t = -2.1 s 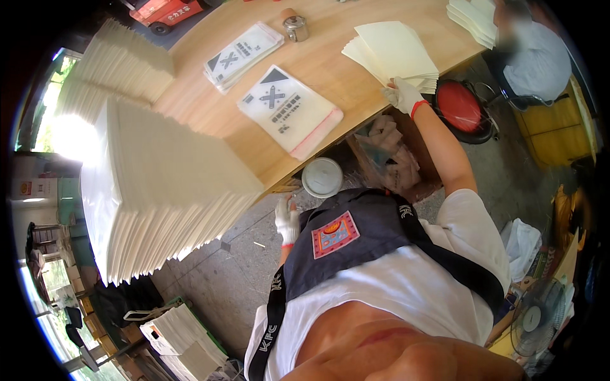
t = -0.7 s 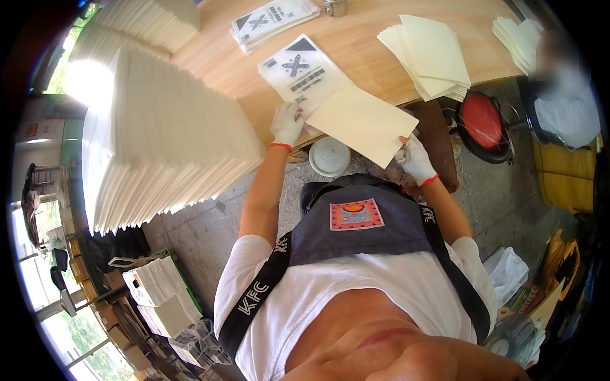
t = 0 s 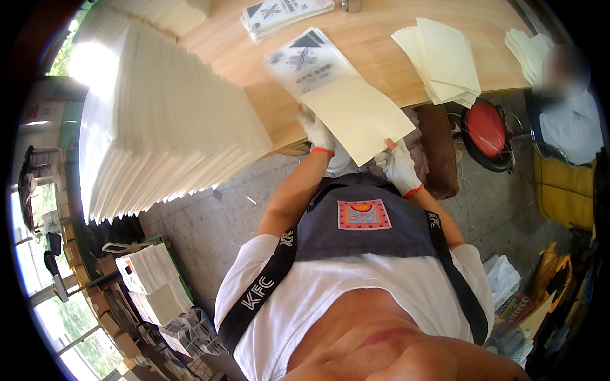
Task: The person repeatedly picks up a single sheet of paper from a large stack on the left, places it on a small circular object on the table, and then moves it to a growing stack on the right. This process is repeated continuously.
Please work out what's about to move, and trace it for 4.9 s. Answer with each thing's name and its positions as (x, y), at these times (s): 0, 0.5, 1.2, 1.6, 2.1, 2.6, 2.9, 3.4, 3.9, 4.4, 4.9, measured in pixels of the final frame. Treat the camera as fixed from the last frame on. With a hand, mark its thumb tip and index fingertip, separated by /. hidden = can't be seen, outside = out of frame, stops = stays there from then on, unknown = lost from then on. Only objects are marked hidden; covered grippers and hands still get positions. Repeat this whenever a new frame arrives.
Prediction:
cream paper sheet: (357, 117) (341, 116) (315, 93) (313, 98) (312, 99) (308, 108) (279, 78) (111, 116) (94, 117) stops
clear printed plastic bag: (313, 76) (318, 88) (316, 96) (315, 102) (314, 102) (308, 108) (279, 78) (110, 116) (94, 117) stops
cream paper sheet: hidden hidden hidden hidden hidden hidden hidden hidden hidden (432, 70) (417, 97)
left hand: (318, 106)/(308, 98) (349, 137)/(350, 127) (312, 150)/(316, 146) (308, 155)/(312, 156) (311, 152)/(308, 151) (297, 147)/(296, 146) (262, 162)/(246, 163) (96, 214)/(87, 195) (279, 190)/(280, 183) (323, 108)/(322, 100) (304, 107)/(309, 98)
right hand: (389, 140)/(386, 133) (371, 147)/(366, 140) (331, 143)/(327, 138) (370, 120)/(367, 118) (364, 131)/(357, 119) (362, 117)/(365, 127) (341, 97)/(325, 94) (139, 85)/(158, 96) (430, 81)/(425, 82) (441, 88)/(435, 87) (447, 124)/(444, 115)

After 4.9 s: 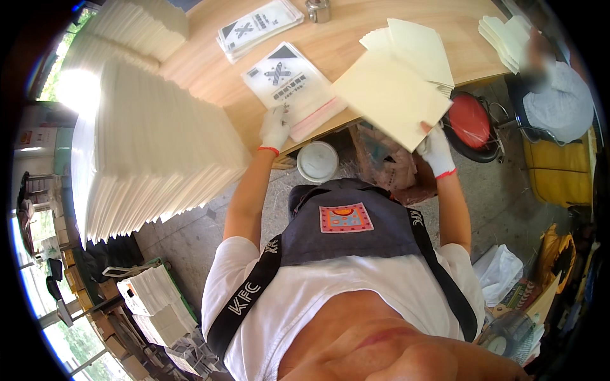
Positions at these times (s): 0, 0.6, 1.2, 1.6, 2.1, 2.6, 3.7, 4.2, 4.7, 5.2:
cream paper sheet: (391, 98) (340, 124) (332, 125) (308, 100) (304, 101) (310, 109) (299, 113) (295, 121) (289, 119) (94, 139)
clear printed plastic bag: (292, 90) (284, 90) (285, 94) (296, 95) (296, 104) (305, 112) (298, 118) (293, 122) (287, 119) (91, 144)
left hand: (282, 121)/(286, 112) (282, 122)/(287, 111) (316, 120)/(325, 113) (329, 144)/(331, 141) (297, 161)/(300, 157) (315, 157)/(320, 156) (288, 170)/(288, 169) (289, 166)/(285, 169) (278, 153)/(276, 151) (58, 243)/(50, 224)
right hand: (423, 121)/(420, 112) (368, 145)/(365, 140) (361, 152)/(358, 148) (332, 132)/(327, 130) (310, 156)/(308, 151) (333, 151)/(334, 150) (420, 155)/(422, 148) (340, 138)/(338, 133) (338, 126)/(337, 136) (127, 99)/(135, 111)

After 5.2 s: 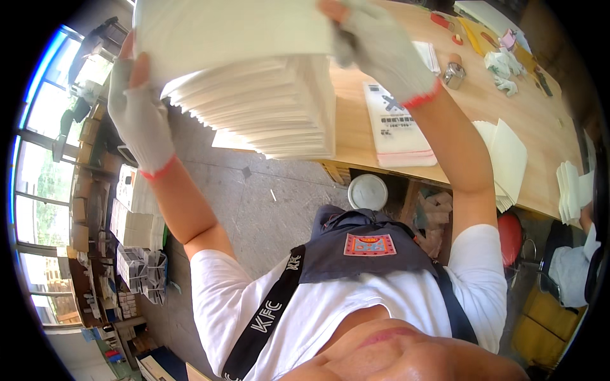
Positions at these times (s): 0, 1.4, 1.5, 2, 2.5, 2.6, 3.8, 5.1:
cream paper sheet: (234, 29) (201, 36) (201, 36) (201, 36) hidden hidden hidden hidden
clear printed plastic bag: (234, 29) (201, 36) (201, 36) (201, 36) hidden hidden hidden hidden
cream paper sheet: hidden (491, 179) (490, 180) (485, 175) (421, 179) (420, 176) (394, 168) (378, 140)
clear printed plastic bag: (398, 126) (395, 125) (393, 125) (394, 121) (392, 121) (392, 122) (381, 137) (378, 145)
left hand: (152, 61)/(155, 42) (384, 153)/(388, 144) (382, 151)/(386, 143) (380, 145)/(386, 139) (376, 142)/(384, 139) (378, 142)/(389, 138) (371, 173)/(382, 174) (344, 184)/(342, 180)
right hand: (336, 26)/(329, 39) (476, 206)/(479, 208) (473, 209)/(477, 212) (488, 210)/(492, 204) (441, 212)/(440, 204) (439, 210)/(437, 203) (409, 203)/(407, 195) (455, 241)/(458, 239)

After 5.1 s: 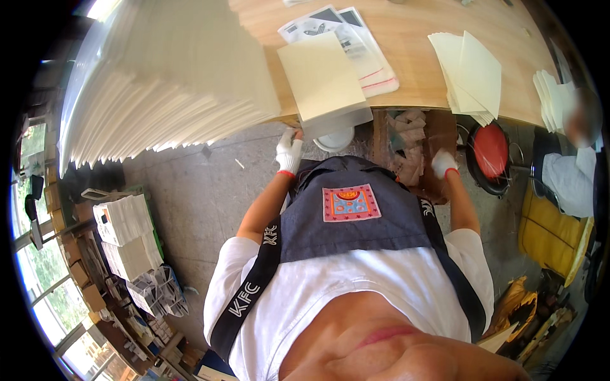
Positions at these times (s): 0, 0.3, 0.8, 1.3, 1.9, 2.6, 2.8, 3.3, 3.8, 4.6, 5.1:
cream paper sheet: (322, 76) (320, 75) (317, 86) (305, 40) (87, 47) (87, 47) (87, 47) (87, 47) hidden hidden hidden
clear printed plastic bag: (324, 81) (321, 79) (317, 86) (305, 40) (87, 47) (87, 47) (87, 47) (87, 47) hidden hidden hidden
cream paper sheet: (481, 73) (481, 73) (481, 73) (481, 73) (481, 73) (481, 73) (483, 71) (391, 112) (377, 113) (378, 88) (374, 94)
clear printed plastic bag: (334, 36) (334, 36) (334, 36) (334, 36) (334, 36) (334, 36) (338, 53) (328, 47) stops
left hand: (300, 135)/(297, 131) (309, 129)/(308, 125) (292, 122)/(291, 127) (261, 144)/(244, 124) (85, 177)/(76, 164) (342, 100)/(345, 85) (333, 90)/(333, 79) (325, 87)/(330, 79) (324, 85)/(329, 77) (321, 78)/(326, 81) (313, 77)/(313, 77)
right hand: (438, 160)/(441, 157) (374, 115)/(372, 103) (372, 96)/(377, 96) (370, 72)/(351, 65) outside/(220, 5) (495, 108)/(490, 108) (493, 93)/(488, 92) (440, 107)/(433, 102) (420, 115)/(413, 113) (417, 114)/(417, 118) (417, 114)/(409, 110)

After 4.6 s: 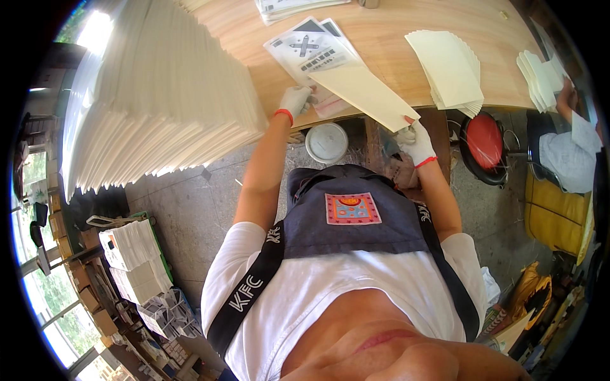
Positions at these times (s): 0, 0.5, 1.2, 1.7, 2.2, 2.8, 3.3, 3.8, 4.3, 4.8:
cream paper sheet: (364, 95) (360, 102) (365, 106) (368, 110) (351, 113) (334, 81) (332, 81) (330, 85) (326, 94) (273, 45)
clear printed plastic bag: (313, 65) (311, 63) (310, 62) (310, 60) (317, 78) (334, 83) (333, 85) (332, 89) (326, 94) (272, 46)
left hand: (308, 91)/(314, 93) (301, 91)/(301, 92) (303, 99)/(302, 102) (305, 104)/(305, 106) (330, 105)/(341, 100) (335, 137)/(340, 134) (316, 136)/(321, 138) (314, 137)/(317, 133) (297, 130)/(300, 135) (266, 149)/(249, 129)
right hand: (405, 116)/(406, 119) (406, 115)/(398, 113) (412, 114)/(405, 110) (419, 128)/(407, 120) (393, 135)/(386, 131) (361, 127)/(350, 126) (332, 139)/(331, 134) (390, 133)/(390, 121) (374, 111)/(379, 112) (353, 84)/(340, 88)

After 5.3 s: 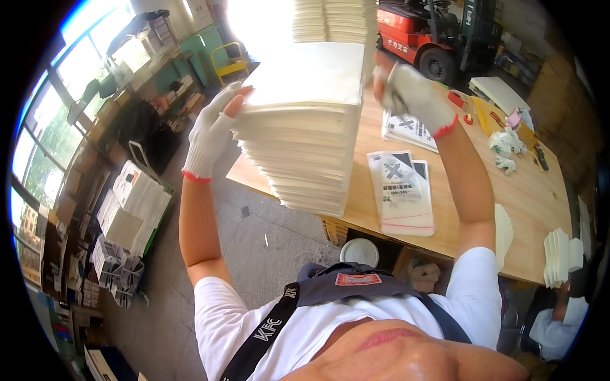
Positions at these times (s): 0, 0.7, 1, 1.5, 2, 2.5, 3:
cream paper sheet: hidden hidden hidden (482, 238) (472, 249) (422, 253) (416, 238)
clear printed plastic bag: (396, 189) (396, 189) (396, 189) (396, 189) (415, 193) (411, 189) (413, 187)
left hand: (241, 96)/(251, 92) (226, 106)/(245, 83) (216, 165)/(218, 153) (374, 237)/(381, 223) (387, 218)/(394, 213) (381, 206)/(389, 204) (384, 201)/(394, 199)
right hand: (377, 66)/(381, 93) (371, 44)/(362, 47) (432, 116)/(420, 111) (479, 273)/(474, 273) (469, 276)/(462, 274) (446, 274)/(443, 268) (428, 267)/(424, 263)

